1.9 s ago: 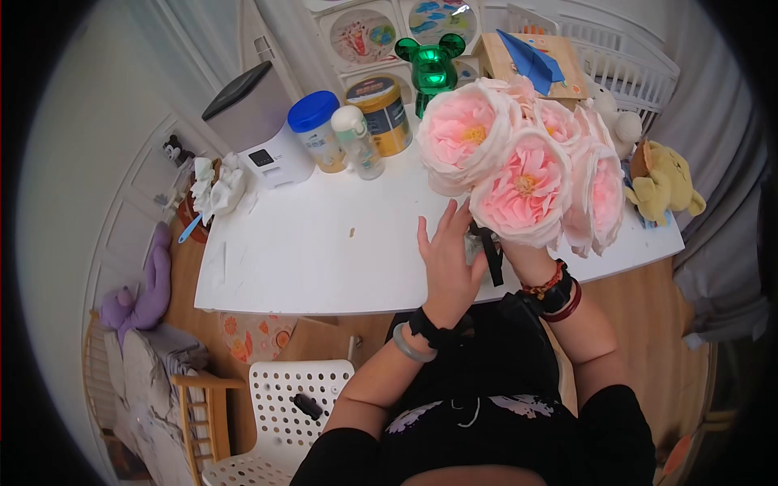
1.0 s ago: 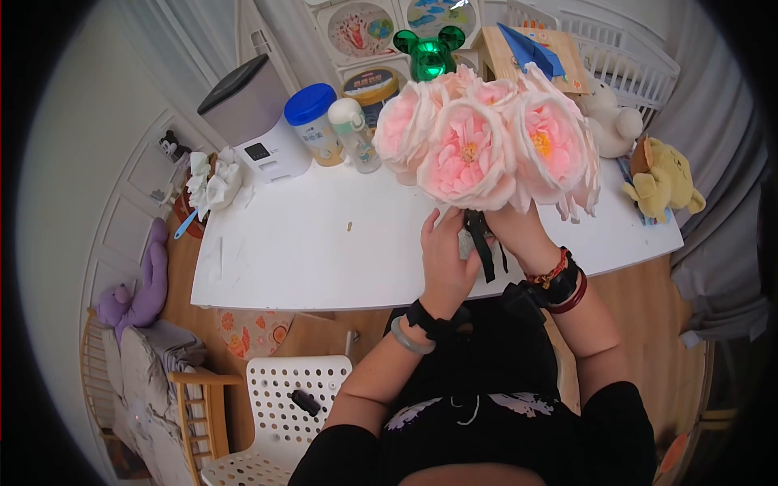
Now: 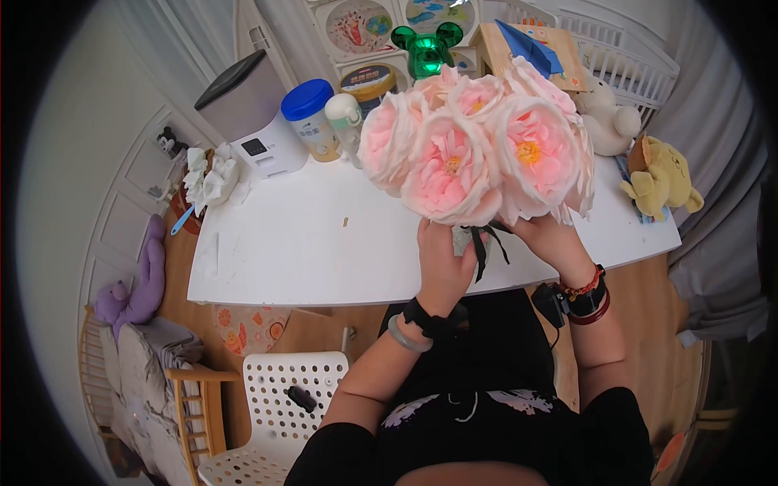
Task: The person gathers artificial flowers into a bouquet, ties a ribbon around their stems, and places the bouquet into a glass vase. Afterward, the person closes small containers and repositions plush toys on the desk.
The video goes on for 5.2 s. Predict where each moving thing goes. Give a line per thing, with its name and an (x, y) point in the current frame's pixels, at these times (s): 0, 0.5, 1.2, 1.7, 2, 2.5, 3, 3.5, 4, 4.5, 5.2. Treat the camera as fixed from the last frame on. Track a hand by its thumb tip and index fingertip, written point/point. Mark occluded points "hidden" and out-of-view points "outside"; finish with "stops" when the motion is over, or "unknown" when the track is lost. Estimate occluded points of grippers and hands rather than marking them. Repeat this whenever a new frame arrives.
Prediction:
bouquet of pink artificial flowers: (477, 146) (472, 155) (474, 151) (471, 160) (471, 164) (468, 180) (467, 182) (471, 176) (478, 184) (471, 186) (441, 193)
clear glass vase: (464, 241) (464, 245) (459, 242) (468, 256) (472, 259) (474, 263) (476, 264) hidden hidden hidden (431, 273)
left hand: (477, 234)/(460, 206) (480, 237)/(464, 206) (475, 238)/(460, 207) (466, 237)/(451, 207) (467, 238)/(454, 206) (464, 250)/(459, 224) (464, 258)/(462, 245) (391, 200)/(359, 156) (467, 241)/(466, 177) (425, 268)/(396, 201) (443, 273)/(431, 235)
right hand: (497, 218)/(500, 179) (495, 221)/(499, 176) (487, 231)/(488, 186) (480, 211)/(482, 171) (476, 217)/(477, 178) (480, 222)/(484, 181) (499, 222)/(505, 193) (602, 177)/(585, 142) (519, 234)/(507, 180) (559, 217)/(554, 198) (454, 275)/(453, 243)

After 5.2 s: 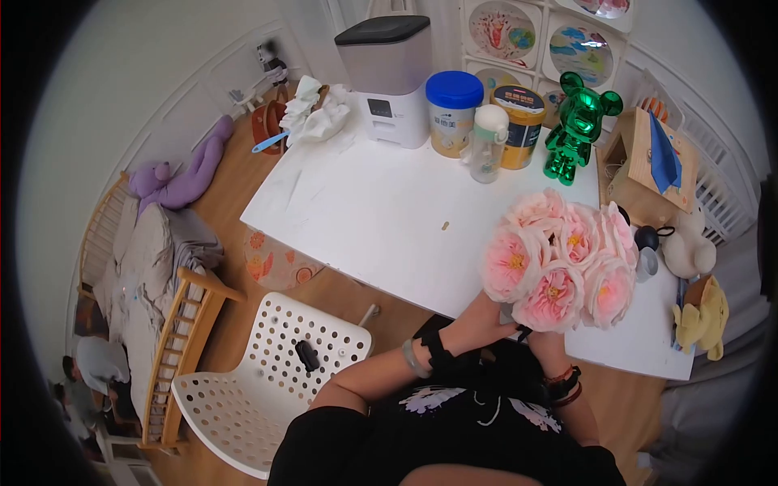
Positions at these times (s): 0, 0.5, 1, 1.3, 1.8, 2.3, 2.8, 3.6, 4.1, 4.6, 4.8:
bouquet of pink artificial flowers: (559, 259) (472, 204) (423, 115) (424, 110) (425, 102) stops
clear glass vase: (508, 315) (469, 241) (432, 178) (434, 171) (432, 167) stops
small pink container: (622, 255) (622, 255) (622, 255) (622, 255) (622, 255) (622, 255) (622, 255) (614, 254) (602, 258) (539, 298) (539, 299)
left hand: (519, 321)/(527, 285) (473, 261)/(469, 232) (435, 179)/(424, 142) (436, 172)/(426, 134) (437, 164)/(427, 136) (410, 169)/(401, 152) (305, 263)/(306, 264) (337, 342)/(331, 337) (373, 326)/(370, 322) (523, 325)/(532, 281) (537, 323)/(542, 267)
right hand: (519, 322)/(532, 294) (517, 315)/(534, 281) (526, 321)/(537, 296) (527, 322)/(536, 297) (526, 322)/(533, 298) (529, 322)/(534, 300) (527, 323)/(531, 303) (614, 273)/(636, 256) (608, 271)/(632, 241) (549, 319)/(566, 272) (570, 310)/(590, 266)

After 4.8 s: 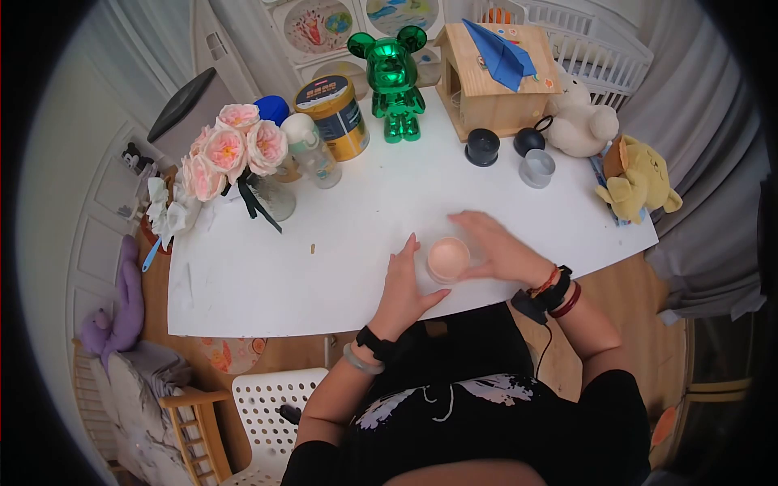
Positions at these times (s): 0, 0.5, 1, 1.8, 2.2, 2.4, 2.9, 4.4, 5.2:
small pink container: (446, 260) (448, 261) (445, 267) (441, 277) stops
small gray container: (536, 169) (534, 166) (493, 210) (447, 256) (446, 254) (445, 256) (437, 259) stops
right hand: (465, 265)/(459, 212) (529, 176)/(548, 143) (499, 227)/(507, 171) (463, 271)/(428, 226) (462, 272)/(422, 228) (463, 274)/(423, 231) (448, 273)/(418, 228) (463, 276)/(435, 242) (444, 275)/(413, 232)

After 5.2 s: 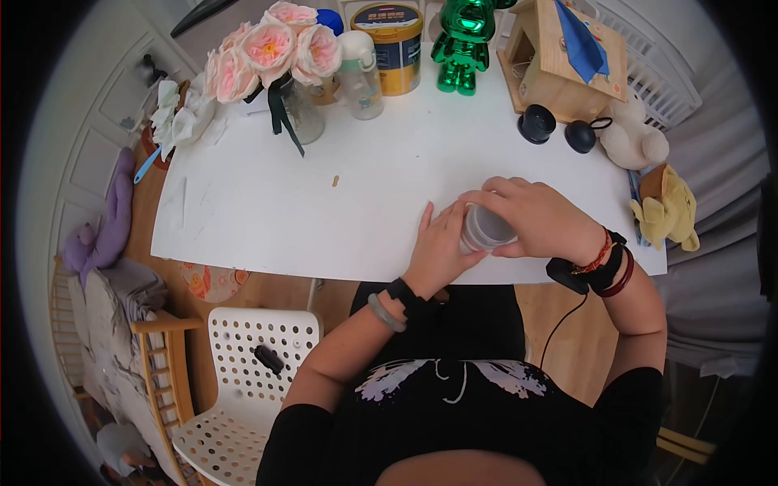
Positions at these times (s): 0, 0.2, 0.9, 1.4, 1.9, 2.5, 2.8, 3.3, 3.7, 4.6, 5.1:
small gray container: (486, 226) (482, 223) (481, 226) (484, 224) (494, 224) (482, 234) (478, 237) stops
small black container: (536, 124) (536, 124) (536, 124) (536, 124) (536, 123) (516, 202) (510, 213) (507, 218) (500, 218) (499, 222) (508, 219)
right hand: (490, 244)/(472, 188) (483, 239)/(475, 184) (490, 244)/(472, 188) (483, 233)/(487, 176) (529, 126)/(552, 100) (527, 228)/(516, 151) (526, 244)/(503, 171) (528, 240)/(495, 183) (516, 244)/(487, 182) (513, 242)/(481, 191) (518, 248)/(493, 175)

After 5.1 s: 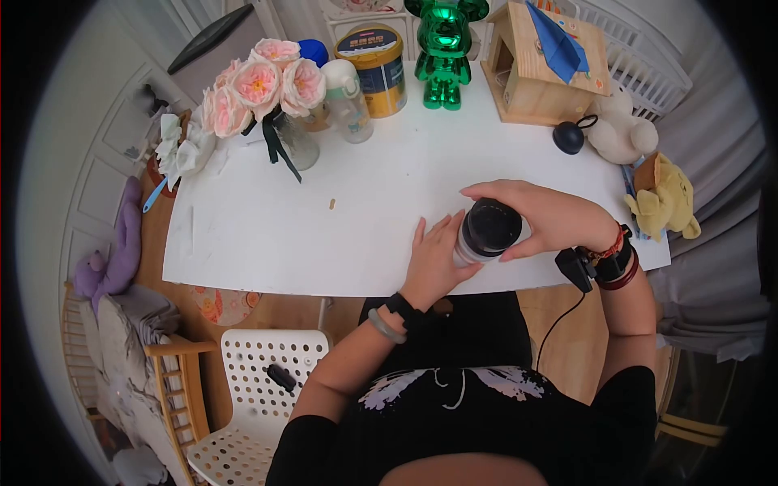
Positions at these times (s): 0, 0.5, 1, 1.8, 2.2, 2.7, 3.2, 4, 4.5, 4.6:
small gray container: (470, 252) (471, 254) (476, 265) (468, 266) stops
small black container: (491, 227) (496, 230) (496, 237) (491, 240) (492, 240) (489, 241) (490, 240) (477, 254) stops
black domed lid with loop: (568, 137) (568, 137) (568, 137) (568, 137) (568, 137) (569, 136) (562, 138) (499, 232) stops
left hand: (477, 264)/(461, 212) (477, 268)/(464, 217) (488, 275)/(471, 217) (485, 273)/(473, 228) (485, 276)/(471, 228) (489, 271)/(474, 232) (489, 275)/(469, 227) stops
right hand: (502, 254)/(470, 187) (509, 265)/(475, 186) (503, 275)/(478, 214) (475, 271)/(487, 212) (480, 273)/(490, 209) (560, 143)/(582, 137) (549, 139)/(574, 135) (502, 266)/(504, 197) (511, 263)/(492, 198) (517, 259)/(483, 199)

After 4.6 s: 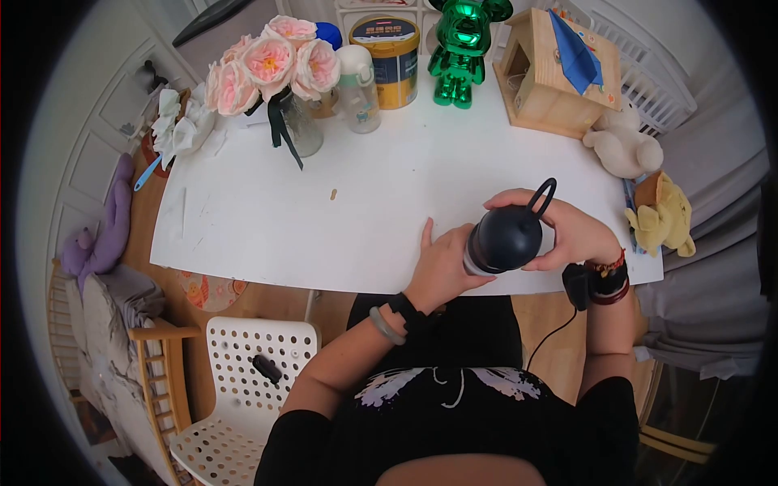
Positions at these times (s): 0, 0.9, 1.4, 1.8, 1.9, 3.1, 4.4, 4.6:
right hand: (527, 266)/(498, 203) (483, 267)/(512, 203) (484, 273)/(523, 208) (510, 279)/(501, 191) (509, 280)/(492, 209) (501, 271)/(512, 194) (514, 282)/(496, 195) (512, 283)/(489, 210)

